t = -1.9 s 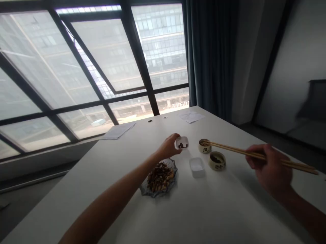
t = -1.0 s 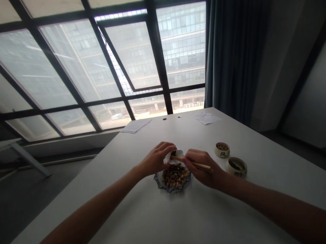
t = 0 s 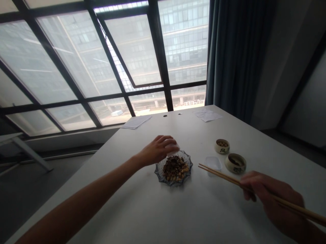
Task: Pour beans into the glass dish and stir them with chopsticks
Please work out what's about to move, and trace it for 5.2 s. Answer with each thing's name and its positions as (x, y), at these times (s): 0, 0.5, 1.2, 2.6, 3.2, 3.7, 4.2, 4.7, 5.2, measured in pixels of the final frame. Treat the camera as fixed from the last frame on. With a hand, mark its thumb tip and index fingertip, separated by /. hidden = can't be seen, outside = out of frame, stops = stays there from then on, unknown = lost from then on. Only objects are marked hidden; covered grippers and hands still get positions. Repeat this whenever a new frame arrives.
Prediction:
small clear plastic container: (172, 152) (201, 143) (208, 148) stops
small beige ceramic cup: (222, 146) (222, 146) (222, 146) (173, 156) (171, 150) (200, 131) (212, 138) (222, 144) (224, 145)
pair of wooden chopsticks: (255, 191) (254, 195) (270, 193) (258, 188) (261, 190) (269, 195) (292, 205) (296, 206) (298, 206)
left hand: (169, 153)/(179, 150) (200, 143)/(199, 140) (221, 141)/(220, 138) (168, 157)/(180, 157) (170, 157)/(176, 143) (205, 137)/(201, 126) unknown
right hand: (250, 181)/(244, 189) (249, 185)/(243, 195) (267, 182)/(258, 190) (266, 181)/(257, 187) (266, 181)/(258, 188) (264, 183)/(254, 190) (290, 192)/(276, 199) (295, 194)/(279, 202) (304, 196)/(283, 205)

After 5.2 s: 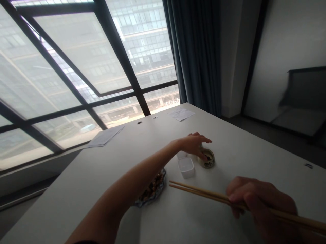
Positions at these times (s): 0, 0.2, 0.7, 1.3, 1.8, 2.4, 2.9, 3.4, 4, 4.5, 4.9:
wider beige ceramic cup: (207, 159) (206, 159) (185, 138) (137, 173) (140, 174) (140, 170) (140, 172) stops
pair of wooden chopsticks: (244, 205) (245, 205) (242, 203) (224, 192) (193, 186) (186, 177) (158, 171) (160, 168) (158, 172) (158, 174) (156, 176)
left hand: (207, 161)/(212, 142) (205, 171)/(214, 151) (188, 150)/(191, 131) (140, 185)/(141, 161) (137, 175)/(150, 172) (143, 178)/(144, 159) (148, 180)/(144, 159) (147, 181)/(146, 160) (145, 183)/(148, 162) (141, 182)/(146, 162) (145, 183)/(145, 161)
right hand: (248, 193)/(234, 206) (246, 191)/(235, 205) (248, 192)/(236, 203) (228, 182)/(223, 193) (187, 176)/(181, 189) (177, 166)/(177, 180) (146, 167)/(154, 181) (148, 164)/(155, 178) (146, 169)/(154, 184) (145, 173)/(155, 183) (144, 178)/(153, 185)

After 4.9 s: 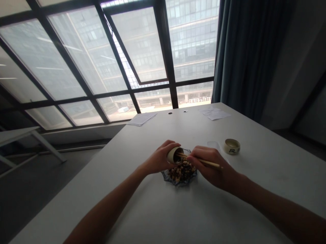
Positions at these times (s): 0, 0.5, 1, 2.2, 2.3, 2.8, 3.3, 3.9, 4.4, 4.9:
wider beige ceramic cup: (176, 155) (176, 155) (176, 153) (175, 152) (174, 152) (174, 152) (174, 151) (183, 145) (248, 157) (246, 162)
pair of wooden chopsticks: (199, 161) (200, 160) (204, 160) (205, 158) (203, 159) (203, 157) (201, 159) (269, 134) outside outside
left hand: (178, 164)/(181, 146) (174, 162)/(182, 147) (175, 157)/(181, 146) (174, 157)/(180, 145) (174, 157)/(180, 145) (174, 158)/(180, 144) (175, 159)/(178, 143) (190, 156)/(186, 136) (257, 170)/(249, 152) (253, 174)/(247, 158)
right hand: (189, 159)/(195, 168) (188, 157)/(194, 169) (192, 151)/(198, 168) (193, 152)/(200, 167) (191, 154)/(196, 166) (192, 152)/(198, 165) (189, 157)/(192, 166) (273, 117)/(250, 128) outside outside

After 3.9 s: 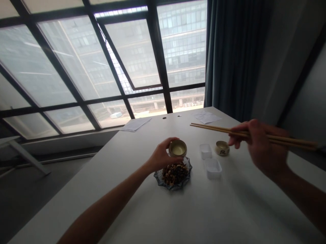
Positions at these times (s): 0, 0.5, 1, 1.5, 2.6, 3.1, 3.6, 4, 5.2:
wider beige ceramic cup: (177, 149) (238, 158) (237, 163) stops
pair of wooden chopsticks: (248, 136) (319, 147) outside (324, 150) (320, 153) (317, 153) (320, 151) (321, 151) (325, 151)
left hand: (183, 160)/(180, 141) (246, 170)/(238, 153) (243, 174)/(237, 159) (245, 172)/(235, 157) (208, 147)/(206, 142) unknown
right hand: (250, 121)/(233, 131) outside/(309, 142) outside/(318, 144) outside/(316, 144) outside/(312, 147) outside/(308, 147) outside/(312, 146) outside/(313, 146) outside/(317, 145)

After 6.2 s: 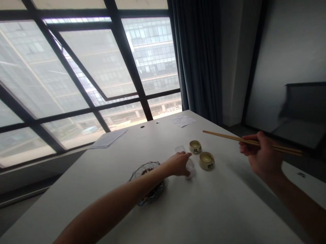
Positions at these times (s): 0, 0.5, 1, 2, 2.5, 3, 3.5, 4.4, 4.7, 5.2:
pair of wooden chopsticks: (251, 142) (237, 150) (200, 162) (150, 166) (150, 167) (148, 166) (147, 168) (148, 170) (146, 164) (146, 164)
left hand: (189, 177)/(192, 154) (154, 153)/(153, 145) (126, 199)/(122, 180) outside outside outside outside outside stops
right hand: (257, 132)/(245, 138) (241, 139)/(231, 146) (201, 155)/(196, 157) (138, 162)/(146, 173) (140, 161)/(147, 173) (138, 162)/(146, 174) (140, 162)/(149, 174) (139, 161)/(147, 173) (136, 158)/(145, 170) (138, 159)/(148, 170)

